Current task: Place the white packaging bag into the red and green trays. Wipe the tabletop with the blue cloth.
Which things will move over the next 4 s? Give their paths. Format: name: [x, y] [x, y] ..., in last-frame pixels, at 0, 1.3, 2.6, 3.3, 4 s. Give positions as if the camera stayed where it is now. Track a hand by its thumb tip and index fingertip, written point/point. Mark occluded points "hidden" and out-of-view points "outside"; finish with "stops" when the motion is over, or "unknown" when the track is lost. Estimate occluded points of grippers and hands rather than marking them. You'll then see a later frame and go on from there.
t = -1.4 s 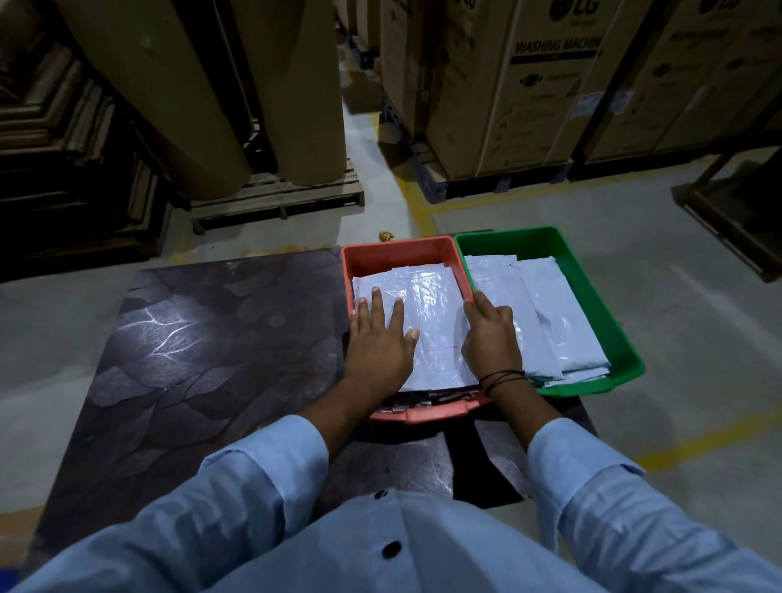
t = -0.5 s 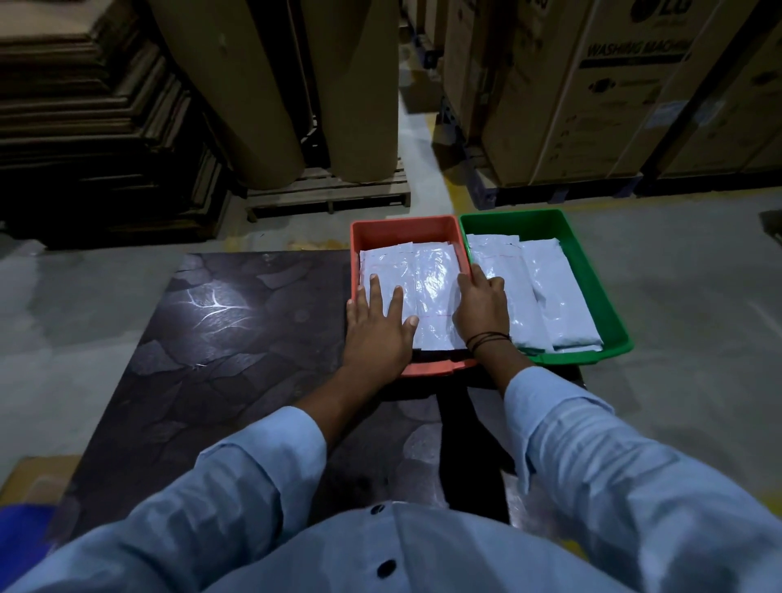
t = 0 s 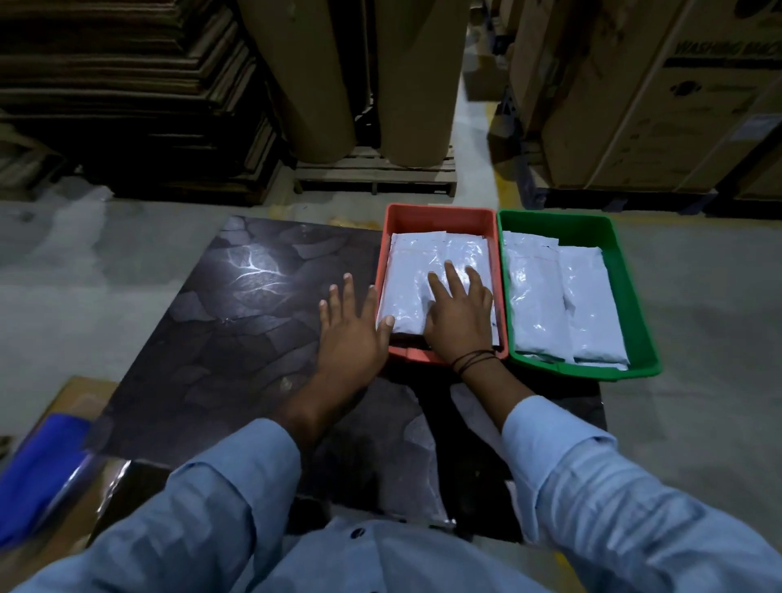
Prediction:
blue cloth: [39, 474] [39, 474] outside [121, 347] [224, 380]
left hand: [383, 318]/[365, 291] outside outside [74, 358]/[81, 330] [97, 384]/[101, 359]
right hand: [433, 309]/[432, 281] [39, 443]/[32, 420] outside [97, 270]/[103, 267] [233, 384]/[243, 363]

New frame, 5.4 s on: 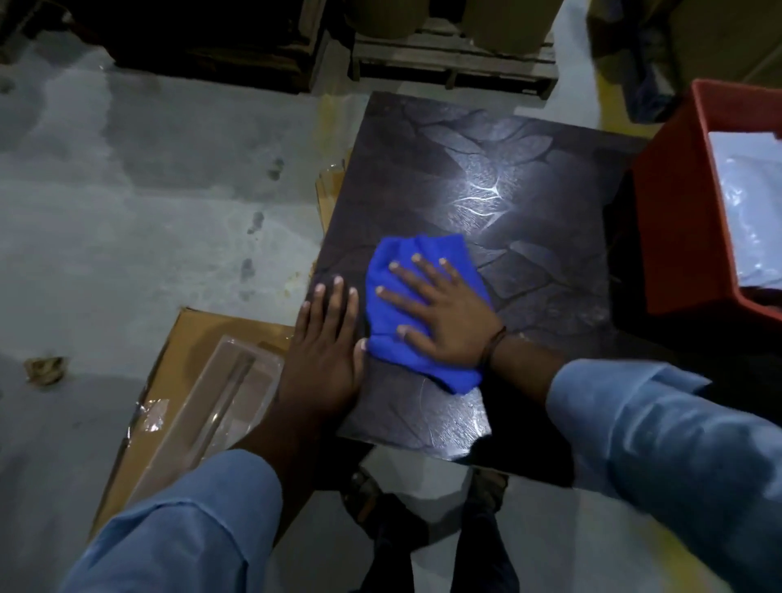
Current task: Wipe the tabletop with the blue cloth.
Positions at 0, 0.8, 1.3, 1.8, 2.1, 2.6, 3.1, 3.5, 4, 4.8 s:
blue cloth: [425, 311] [400, 253] [376, 229] [439, 306] [477, 214] [475, 260] [381, 153] [397, 178] [442, 241] [493, 177]
left hand: [358, 341]/[348, 293] [358, 340]/[347, 294] [359, 339]/[347, 292] [363, 331]/[350, 283] [384, 250]/[366, 210] stops
right hand: [413, 295]/[410, 253] [387, 264]/[386, 222] [360, 234]/[361, 203] [420, 299]/[420, 258] [457, 206]/[465, 177] [460, 243]/[463, 209] [370, 149]/[369, 125] [382, 185]/[377, 158] [430, 233]/[427, 197] [460, 175]/[479, 151]

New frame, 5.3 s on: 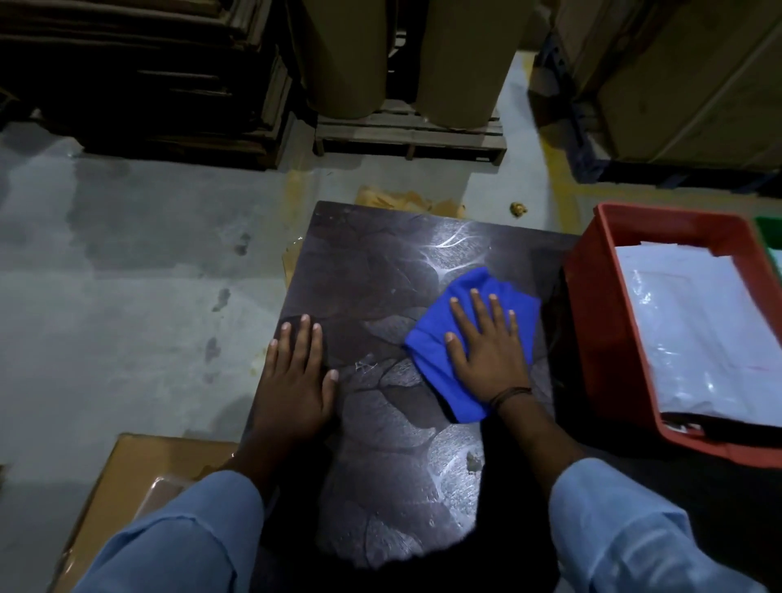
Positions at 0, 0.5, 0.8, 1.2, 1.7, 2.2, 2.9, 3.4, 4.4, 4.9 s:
blue cloth: [472, 341] [439, 268] [500, 320] [505, 251] [503, 283] [463, 401] [498, 459] [504, 429] [778, 570] [695, 533]
left hand: [331, 375]/[314, 331] [407, 331]/[388, 293] [409, 328]/[391, 286] [408, 329]/[390, 287] [409, 328]/[391, 287] [407, 330]/[386, 290] [437, 479]/[427, 423] [441, 479]/[427, 422] [639, 559]/[599, 479] [632, 555]/[599, 476]
right hand: [453, 337]/[461, 303] [421, 271]/[430, 243] [485, 310]/[499, 281] [486, 244]/[504, 225] [487, 273]/[505, 251] [443, 393]/[460, 352] [481, 465]/[491, 419] [485, 430]/[495, 389] [744, 546]/[765, 514] [693, 512]/[706, 470]

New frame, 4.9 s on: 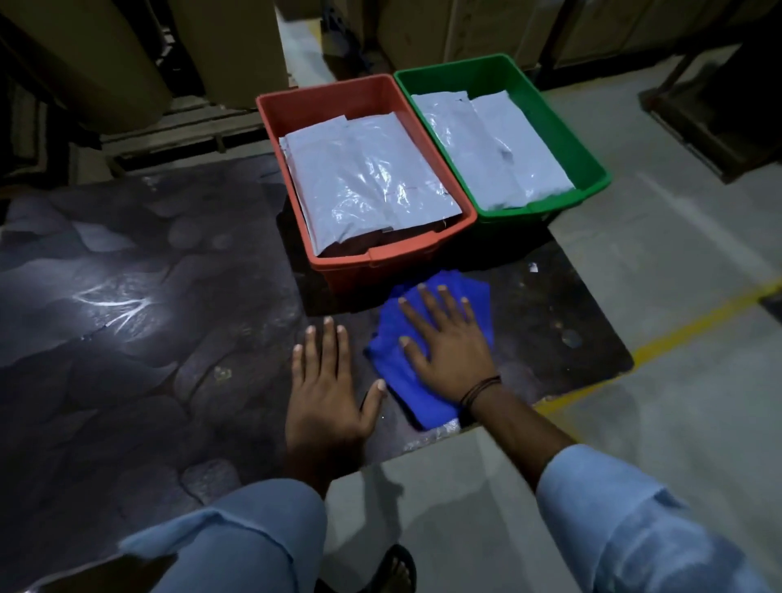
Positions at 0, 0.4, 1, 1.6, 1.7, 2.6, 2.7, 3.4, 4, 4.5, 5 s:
blue cloth: [431, 345] [459, 357] [507, 369] [413, 374] [393, 390] [227, 419] [247, 355] [227, 289] [39, 252] [186, 213] [199, 336]
left hand: [376, 383]/[337, 334] [377, 381]/[337, 334] [377, 381]/[338, 332] [339, 392]/[313, 348] [294, 410]/[264, 368] [126, 406]/[86, 366] [124, 404]/[83, 365] [115, 344]/[70, 312] [110, 338]/[80, 310] [124, 343]/[71, 304] [117, 339]/[70, 307]
right hand: [421, 328]/[427, 292] [450, 348]/[454, 310] [490, 355]/[499, 317] [375, 379]/[384, 338] [360, 393]/[367, 348] [202, 412]/[202, 363] [216, 355]/[227, 312] [195, 287]/[211, 253] [17, 263]/[23, 233] [154, 218]/[171, 190] [162, 348]/[172, 304]

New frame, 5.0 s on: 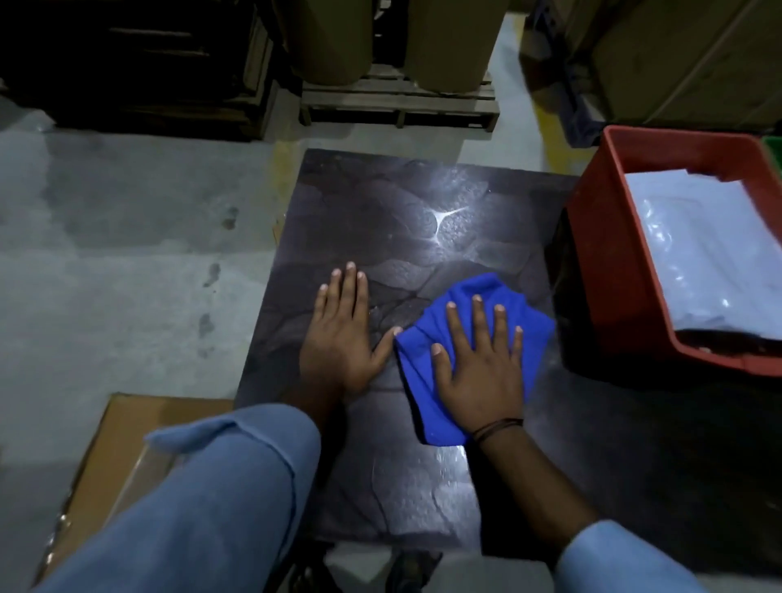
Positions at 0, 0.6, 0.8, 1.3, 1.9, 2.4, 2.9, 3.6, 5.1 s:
blue cloth: [473, 355] [489, 391] [412, 431] [449, 455] [444, 343] [417, 202] [357, 208] [408, 416] [322, 258]
left hand: [394, 327]/[357, 278] [359, 450]/[335, 387] [358, 451]/[336, 387] [360, 451]/[335, 386] [360, 344]/[334, 298] [361, 338]/[335, 287] [361, 338]/[336, 286] [324, 417]/[306, 363] [308, 443]/[288, 386]
right hand: [435, 353]/[451, 311] [447, 386]/[468, 346] [390, 438]/[400, 388] [422, 453]/[434, 401] [417, 337]/[435, 298] [389, 197]/[405, 172] [338, 212]/[339, 184] [373, 422]/[384, 371] [295, 268]/[299, 232]

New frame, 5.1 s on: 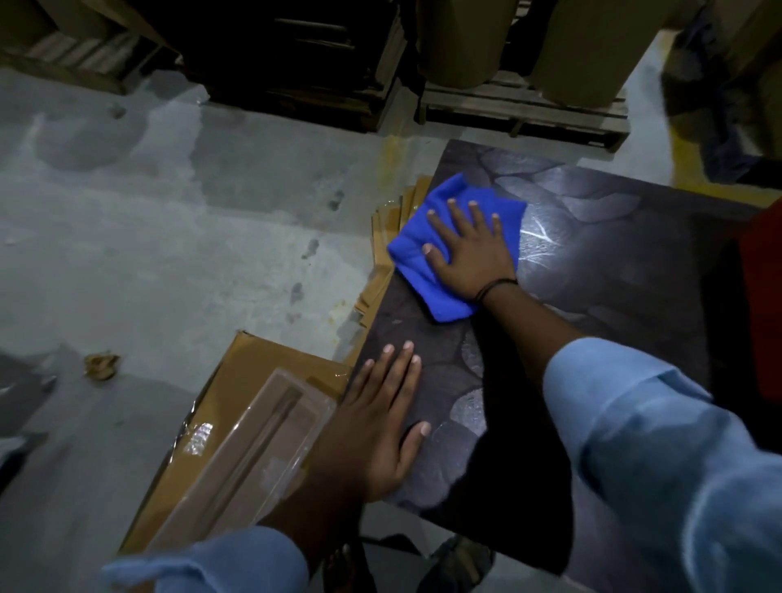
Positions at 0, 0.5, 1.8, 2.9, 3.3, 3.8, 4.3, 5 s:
blue cloth: [456, 245] [502, 408] [411, 407] [443, 439] [433, 394] [460, 331] [477, 353] [478, 350]
left hand: [423, 419]/[412, 359] [414, 422]/[411, 365] [305, 484]/[289, 422] [414, 497]/[401, 429] [450, 460]/[409, 404] [433, 367]/[431, 331] [470, 431]/[461, 378] [395, 429]/[379, 386]
right hand: [430, 249]/[437, 216] [466, 409]/[479, 358] [384, 407]/[387, 360] [501, 442]/[475, 402] [491, 397]/[455, 374] [523, 321]/[513, 304] [543, 354]/[535, 332] [454, 345]/[477, 307]

